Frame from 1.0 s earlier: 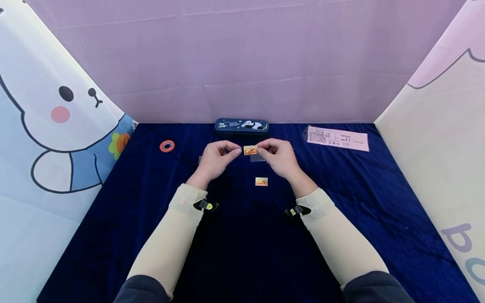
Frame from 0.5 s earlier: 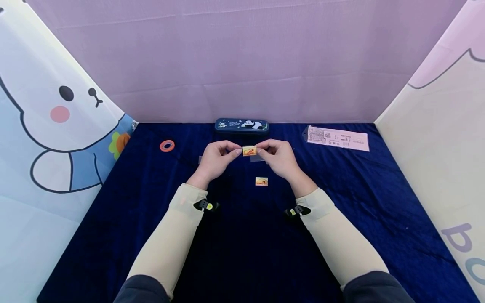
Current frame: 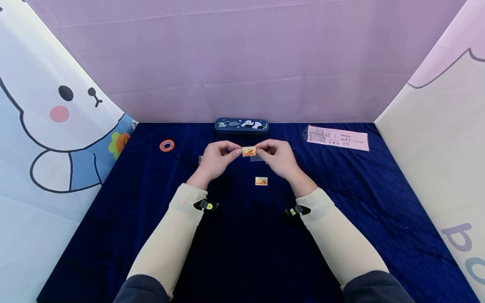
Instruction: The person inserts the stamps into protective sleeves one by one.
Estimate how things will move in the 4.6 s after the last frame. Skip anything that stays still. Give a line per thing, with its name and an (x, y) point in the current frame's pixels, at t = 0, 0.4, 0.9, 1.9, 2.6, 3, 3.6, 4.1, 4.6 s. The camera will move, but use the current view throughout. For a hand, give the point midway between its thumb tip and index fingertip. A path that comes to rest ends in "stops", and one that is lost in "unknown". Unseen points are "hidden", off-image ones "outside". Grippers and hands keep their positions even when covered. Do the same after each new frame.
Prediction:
yellow and orange postage stamp: (249, 151) (249, 152) (248, 152) (247, 153) (247, 153) (243, 150) (234, 150) (230, 155) (231, 157)
clear plastic stamp sleeve: (247, 151) (247, 152) (247, 152) (246, 153) (246, 153) (242, 150) (234, 150) (230, 155) (231, 157)
left hand: (239, 150) (240, 150) (240, 150) (242, 152) (239, 150) (235, 148) (226, 147) (222, 152) (223, 154)
right hand: (254, 150) (254, 151) (254, 151) (254, 152) (254, 152) (257, 148) (263, 150) (267, 165) (266, 178)

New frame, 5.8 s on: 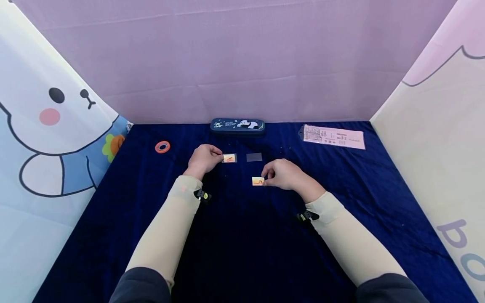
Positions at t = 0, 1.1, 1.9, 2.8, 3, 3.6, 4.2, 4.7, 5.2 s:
yellow and orange postage stamp: (258, 181) (264, 175) (285, 150) (287, 150) (286, 149) (286, 150) (284, 149) (279, 150) (274, 151)
left hand: (221, 156) (227, 154) (246, 156) (253, 157) (253, 158) (253, 161) (250, 155) (245, 155) (242, 153)
right hand: (261, 181) (267, 177) (286, 154) (287, 152) (287, 152) (287, 153) (285, 151) (281, 151) (275, 152)

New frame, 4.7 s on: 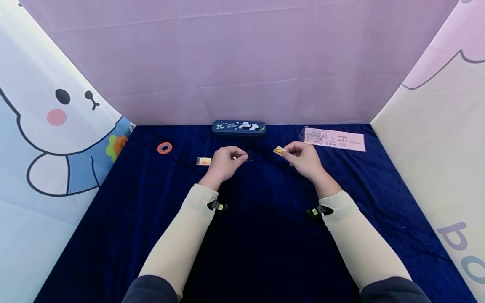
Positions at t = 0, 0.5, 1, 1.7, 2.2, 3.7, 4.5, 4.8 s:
yellow and orange postage stamp: (280, 151) (275, 152) (271, 153) (267, 154) (266, 155) (265, 157) stops
right hand: (282, 152) (276, 153) (272, 153) (268, 154) (268, 155) (267, 158) stops

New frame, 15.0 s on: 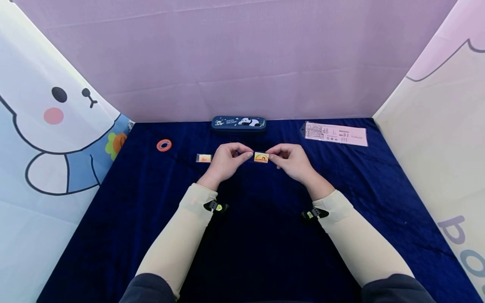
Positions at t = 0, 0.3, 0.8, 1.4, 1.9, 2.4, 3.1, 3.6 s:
right hand: (267, 155) (267, 155) (267, 156) (267, 157) (268, 156) (270, 153) (280, 154) (295, 157)

